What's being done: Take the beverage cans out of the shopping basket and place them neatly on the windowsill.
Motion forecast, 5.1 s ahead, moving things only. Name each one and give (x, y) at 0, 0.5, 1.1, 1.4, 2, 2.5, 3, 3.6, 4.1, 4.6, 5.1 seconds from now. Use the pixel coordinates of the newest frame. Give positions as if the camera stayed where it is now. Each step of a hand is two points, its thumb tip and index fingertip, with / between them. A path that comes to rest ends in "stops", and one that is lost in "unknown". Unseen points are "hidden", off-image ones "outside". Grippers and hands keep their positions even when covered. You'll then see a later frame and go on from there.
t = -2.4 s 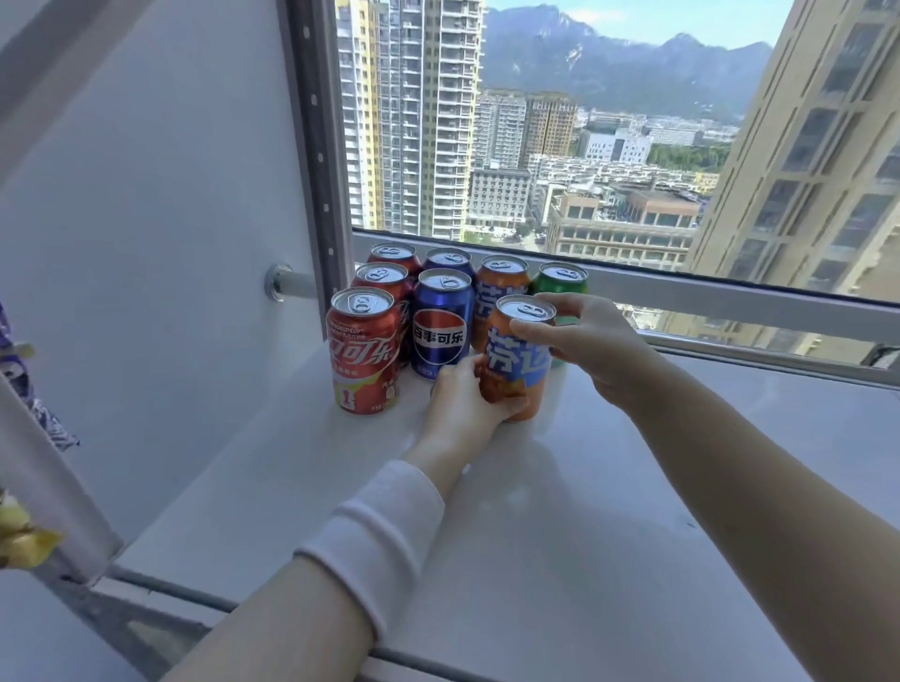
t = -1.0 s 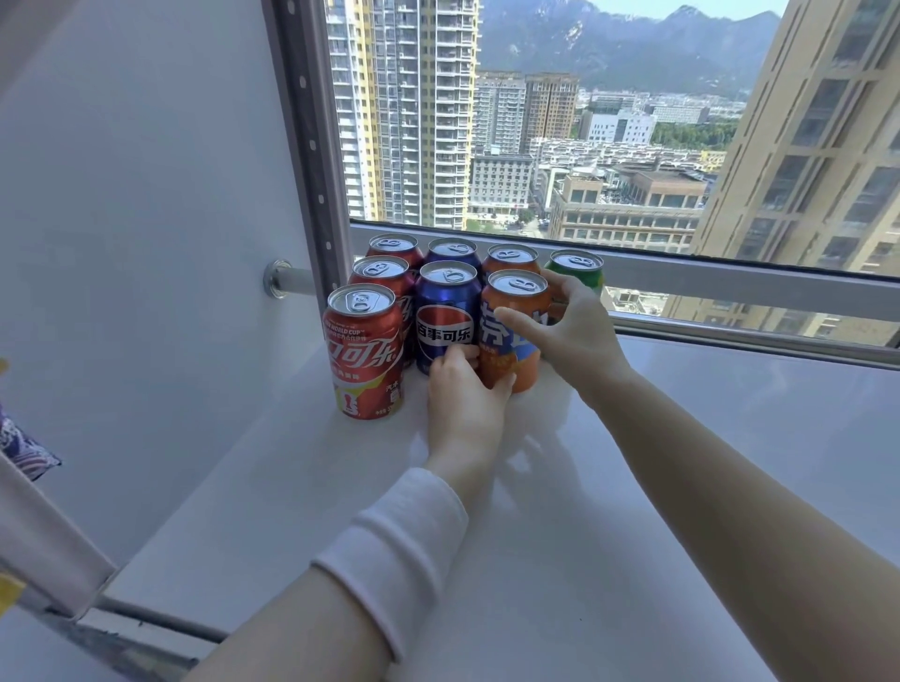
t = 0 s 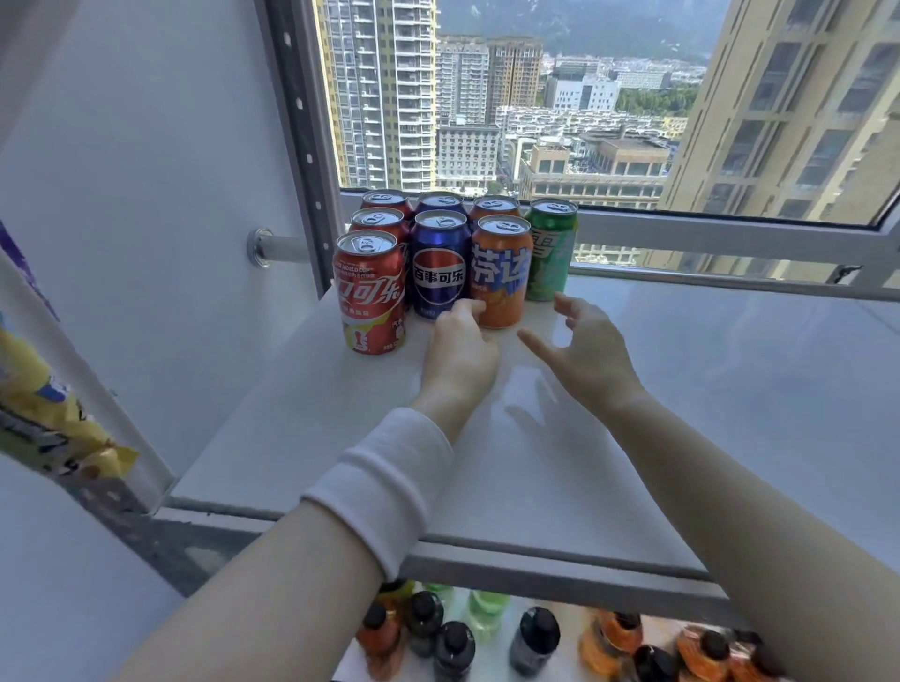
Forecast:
red Coca-Cola can: outside outside outside outside outside outside outside outside outside outside (421, 421)
left hand: (487, 333)/(478, 298) (496, 557)/(518, 490) outside outside outside outside outside outside outside outside/(584, 622) (437, 393)/(424, 318)
right hand: (518, 329)/(556, 290) (596, 597)/(633, 506) outside outside outside outside outside outside outside outside (415, 468)/(451, 386)

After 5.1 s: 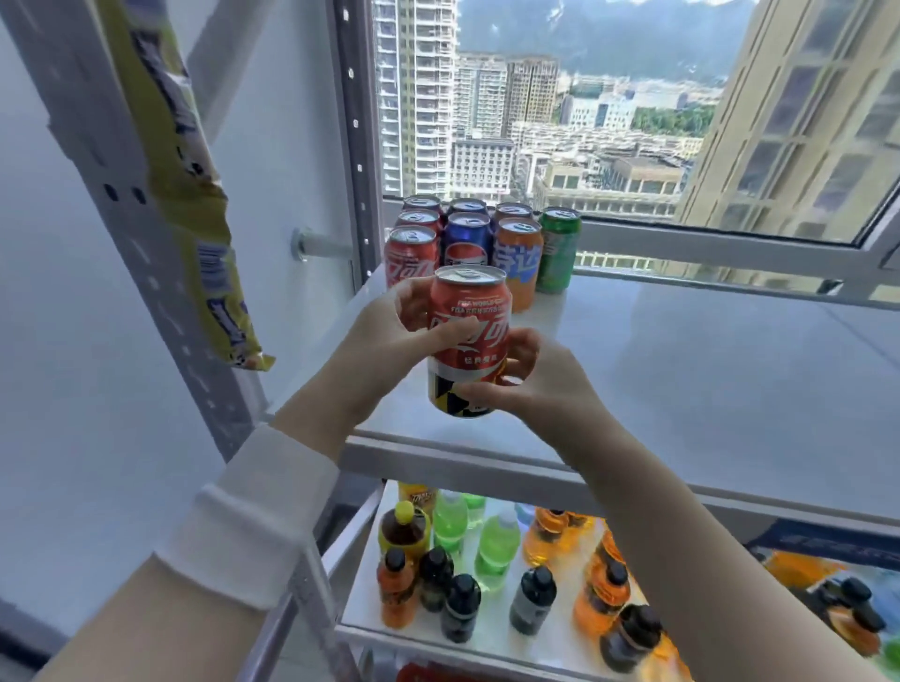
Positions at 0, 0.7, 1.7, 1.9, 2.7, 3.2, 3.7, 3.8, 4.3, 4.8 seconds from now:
red Coca-Cola can: (468, 342) (393, 313) (401, 302) stops
left hand: (478, 328)/(465, 286) (396, 311)/(382, 268) (399, 295)/(390, 258) (399, 294)/(390, 256) (397, 295)/(392, 256) (398, 295)/(391, 258) (400, 301)/(390, 265) (397, 305)/(376, 272) (489, 544)/(477, 480) outside
right hand: (455, 391)/(481, 340) (379, 357)/(417, 311) (383, 339)/(424, 299) (382, 338)/(425, 300) (382, 340)/(423, 299) (383, 341)/(424, 301) (384, 348)/(428, 299) (408, 351)/(456, 302) (568, 574)/(581, 519) outside

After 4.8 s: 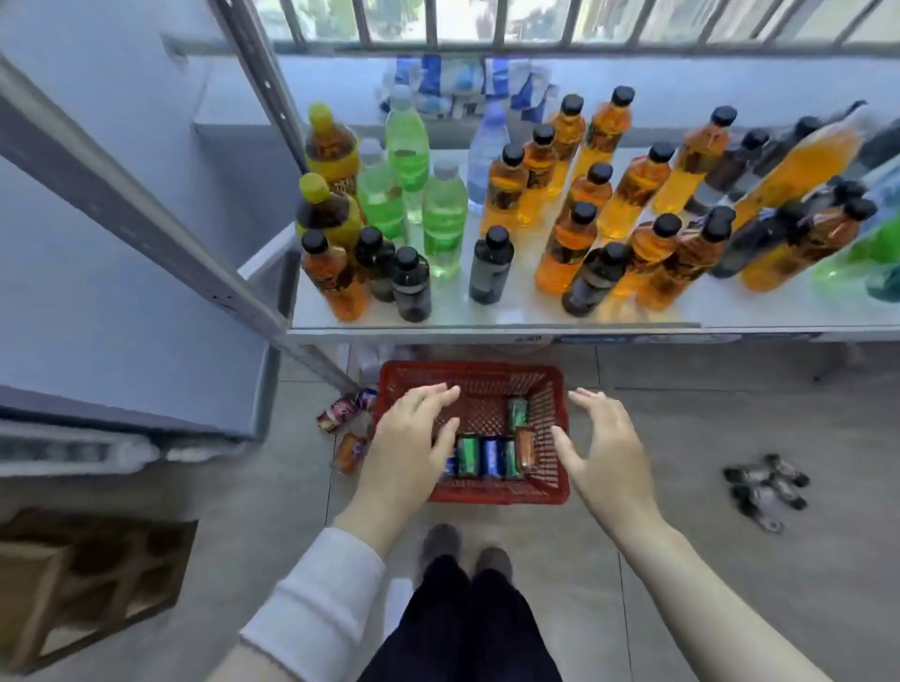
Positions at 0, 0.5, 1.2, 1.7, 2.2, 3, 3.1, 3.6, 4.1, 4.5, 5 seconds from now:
orange Fanta can: (526, 447) (526, 447) (524, 446) (516, 437) (550, 389) hidden hidden hidden outside outside outside
left hand: (452, 418)/(455, 390) (502, 452)/(497, 444) (535, 429)/(525, 427) (515, 428)/(509, 414) (552, 360)/(534, 322) unknown
right hand: (552, 433)/(566, 397) (521, 458)/(533, 455) (535, 449)/(526, 457) (519, 444)/(518, 442) (532, 433)/(547, 398) unknown

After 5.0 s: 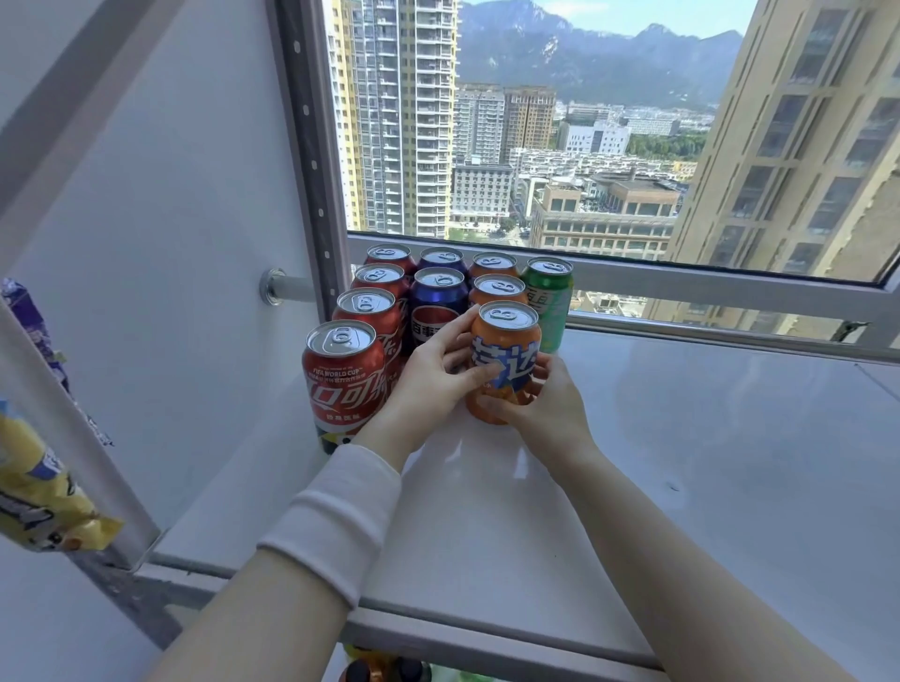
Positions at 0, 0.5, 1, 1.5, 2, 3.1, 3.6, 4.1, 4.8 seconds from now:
left hand: (499, 369)/(480, 305) (498, 371)/(470, 308) (483, 558)/(479, 495) outside outside outside outside outside outside
right hand: (474, 396)/(516, 352) (475, 404)/(515, 352) (565, 603)/(605, 526) outside outside outside outside outside outside

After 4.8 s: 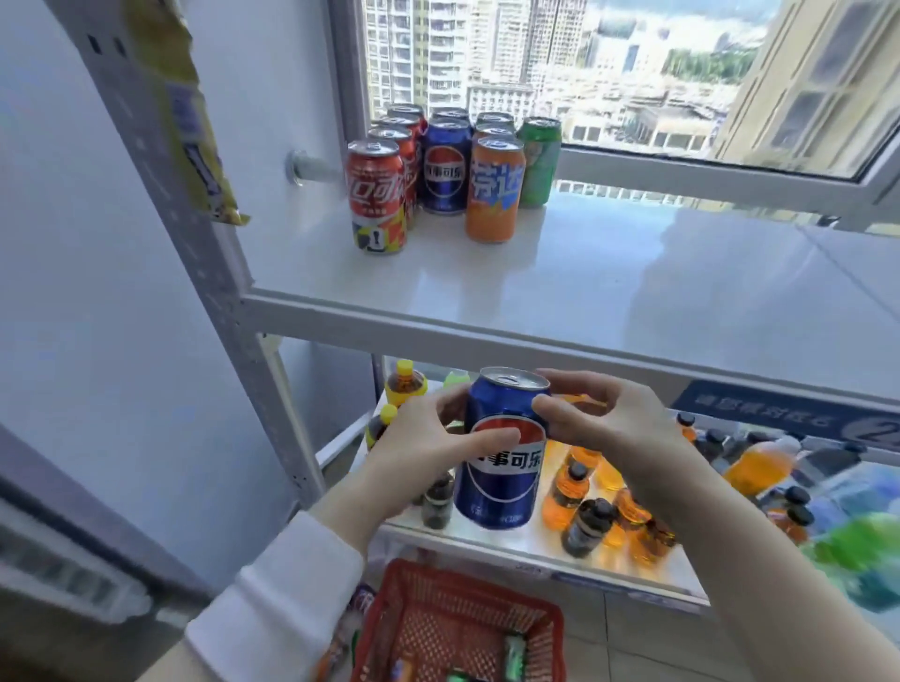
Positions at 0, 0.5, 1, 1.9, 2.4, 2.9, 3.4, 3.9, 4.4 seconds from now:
blue Pepsi can: (503, 447) (470, 296) (462, 208) (445, 206) (442, 195) (438, 185) (437, 179) (436, 177) (431, 171)
left hand: (522, 435)/(522, 389) (491, 283)/(495, 233) (472, 251)/(436, 200) (452, 257)/(423, 221) (441, 247)/(427, 219) (453, 240)/(443, 219) (456, 229)/(440, 213) (451, 229)/(444, 223) (456, 241)/(445, 211)
right hand: (536, 409)/(525, 380) (483, 250)/(488, 238) (452, 172)/(477, 157) (444, 194)/(448, 165) (447, 186)/(452, 161) (440, 170)/(448, 147) (442, 165)/(451, 143) (453, 158)/(447, 141) (475, 204)/(482, 167)

